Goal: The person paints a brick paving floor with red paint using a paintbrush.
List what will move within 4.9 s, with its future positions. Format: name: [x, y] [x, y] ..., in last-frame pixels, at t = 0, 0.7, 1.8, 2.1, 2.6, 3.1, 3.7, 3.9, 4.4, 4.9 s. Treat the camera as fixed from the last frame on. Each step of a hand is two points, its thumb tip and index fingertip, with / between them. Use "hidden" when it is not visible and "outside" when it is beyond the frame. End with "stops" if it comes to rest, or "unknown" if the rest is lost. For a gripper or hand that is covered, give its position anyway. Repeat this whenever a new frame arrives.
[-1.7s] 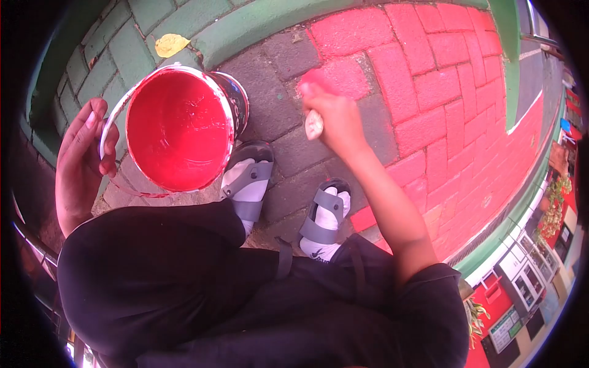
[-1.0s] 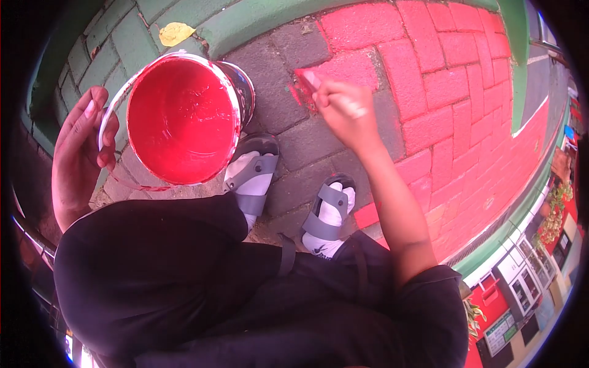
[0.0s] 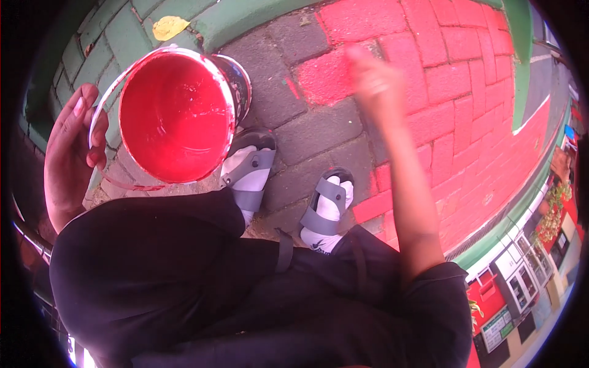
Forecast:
wooden-handled paintbrush: [363, 70] [309, 101] [364, 66] [374, 66] [341, 85] [329, 105] [324, 76] [333, 125] [323, 110] [327, 114]
right hand: [360, 69]/[357, 71] [309, 97]/[310, 102] [365, 63]/[364, 65] [372, 63]/[377, 68] [333, 84]/[349, 93] [335, 114]/[338, 110] [326, 77]/[334, 78] [338, 136]/[349, 129] [321, 116]/[335, 110] [336, 119]/[329, 119]

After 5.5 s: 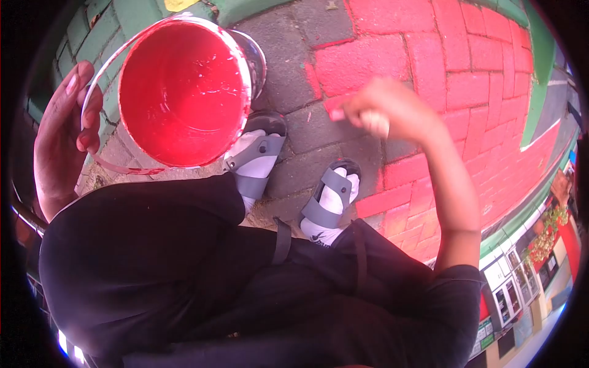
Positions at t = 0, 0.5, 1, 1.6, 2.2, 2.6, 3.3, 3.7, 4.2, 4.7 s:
wooden-handled paintbrush: [354, 115] [383, 108] [394, 111] [392, 59] [390, 36] [398, 93] [412, 41] [423, 98] [428, 103] [418, 101]
left hand: [74, 78]/[100, 68] [69, 81]/[93, 66] [70, 88]/[94, 72] [67, 89]/[91, 77] [64, 97]/[88, 79] [68, 97]/[91, 80] [60, 97]/[82, 81] [71, 101]/[94, 79] [60, 109]/[79, 84] [68, 97]/[88, 76]
right hand: [358, 119]/[375, 115] [388, 113]/[403, 108] [396, 113]/[409, 115] [390, 66]/[398, 70] [389, 38]/[401, 45] [398, 95]/[405, 97] [410, 42]/[427, 49] [425, 98]/[440, 107] [424, 98]/[436, 111] [418, 105]/[427, 114]

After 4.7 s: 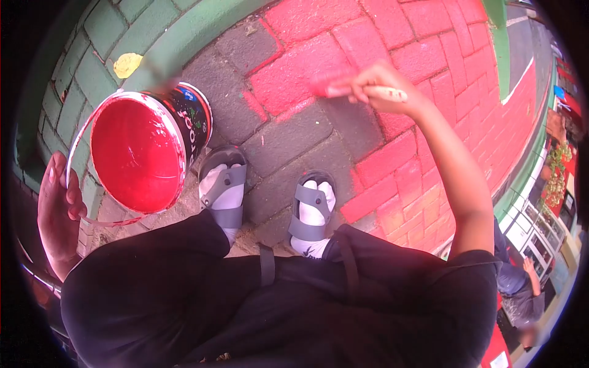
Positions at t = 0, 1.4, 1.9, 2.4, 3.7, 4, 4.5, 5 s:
bucket of red paint: [149, 145] [140, 153] [108, 176] [102, 186] [142, 151] [148, 144] [153, 145] [170, 146]
wooden-handled paintbrush: [354, 90] [371, 59] [295, 54] [114, 178] [378, 95] [364, 136] [367, 115] [387, 163]
left hand: [55, 173]/[66, 153] [54, 166]/[65, 163] [57, 169]/[69, 164] [49, 185]/[59, 175] [56, 164]/[67, 155] [55, 164]/[62, 150] [72, 179]/[76, 163] [267, 162]/[257, 150]
right hand: [356, 94]/[368, 100] [359, 56]/[369, 64] [281, 55]/[291, 59] [122, 178]/[120, 180] [376, 103]/[387, 114] [372, 163]/[372, 158] [373, 123]/[380, 121] [392, 165]/[396, 160]

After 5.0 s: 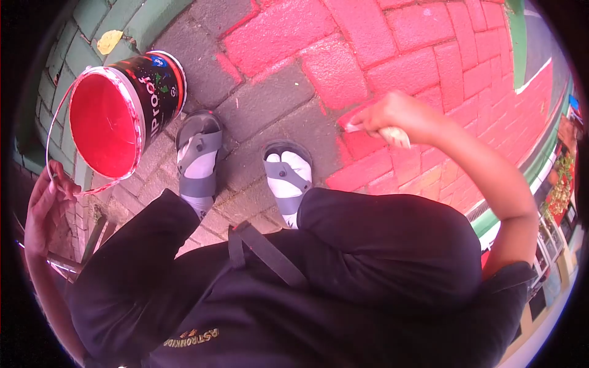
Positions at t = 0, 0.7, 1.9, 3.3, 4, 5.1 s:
wooden-handled paintbrush: [370, 130] [351, 104] [349, 128] [351, 77] [360, 100] [371, 134]
left hand: [219, 122]/[216, 110] [209, 134]/[201, 129] [206, 142]/[198, 136] [49, 175]/[61, 151] [34, 177]/[49, 154] [34, 151]/[53, 131]
right hand: [376, 133]/[381, 127] [354, 108]/[364, 105] [348, 131]/[360, 130] [360, 88]/[371, 85] [363, 106]/[377, 103] [371, 148]/[372, 146]

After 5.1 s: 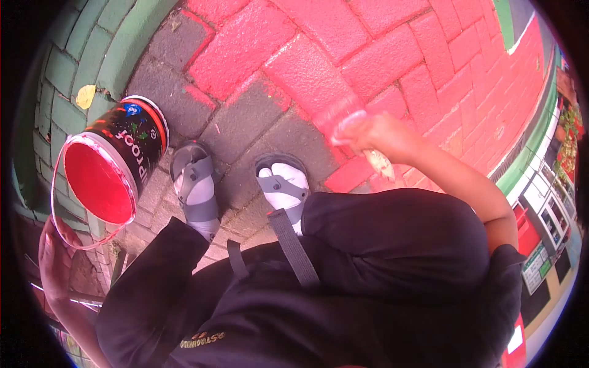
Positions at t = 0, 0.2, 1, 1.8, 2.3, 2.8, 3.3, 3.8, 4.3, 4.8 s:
bucket of red paint: [114, 160] [114, 160] [114, 161] [115, 162] [115, 163] [109, 166] [88, 175] [152, 26] [508, 175] [360, 262]
wooden-handled paintbrush: [354, 133] [354, 132] [323, 94] [299, 100] [333, 136] [342, 132] [358, 108] [461, 121] [358, 352] [324, 315]
left hand: [44, 219]/[56, 196] [43, 219]/[56, 195] [46, 233]/[61, 209] [46, 240]/[61, 220] [52, 237]/[69, 217] [53, 245]/[67, 241] unknown
right hand: [357, 149]/[358, 146] [364, 134]/[373, 131] [326, 103]/[344, 95] [302, 113]/[306, 108] [338, 135]/[348, 135] [356, 133]/[356, 134] [372, 114]/[373, 113] [449, 123]/[456, 132] [361, 351]/[364, 352] [326, 314]/[324, 320]

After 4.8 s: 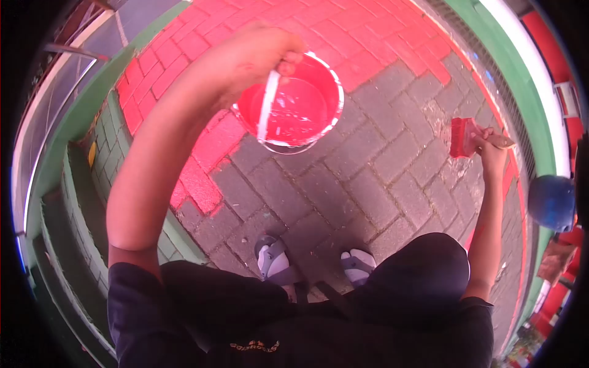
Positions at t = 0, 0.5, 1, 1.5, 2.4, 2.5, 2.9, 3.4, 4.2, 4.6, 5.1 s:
bucket of red paint: [290, 101] [439, 147] [430, 150] stops
wooden-handled paintbrush: [477, 138] [506, 213] [476, 164] [474, 159] [464, 123] [399, 101] [184, 194] [238, 203] [178, 228] [169, 222] [178, 231]
left hand: [302, 47]/[293, 59] [478, 141]/[472, 146] [445, 130]/[435, 129] [358, 116]/[346, 118] [156, 235]/[158, 239] [163, 246]/[164, 248] [179, 236]/[170, 227] [181, 225]/[180, 222] [199, 261]/[195, 260] [198, 261]/[196, 263] [198, 263]/[195, 266]
right hand: [476, 134]/[485, 138] [509, 214]/[513, 222] [469, 163]/[475, 167] [468, 157]/[473, 162] [489, 131]/[474, 106] [438, 94]/[412, 78] [175, 186]/[173, 181] [241, 200]/[235, 187] [184, 230]/[180, 231] [170, 222]/[170, 221] [184, 233]/[182, 233]

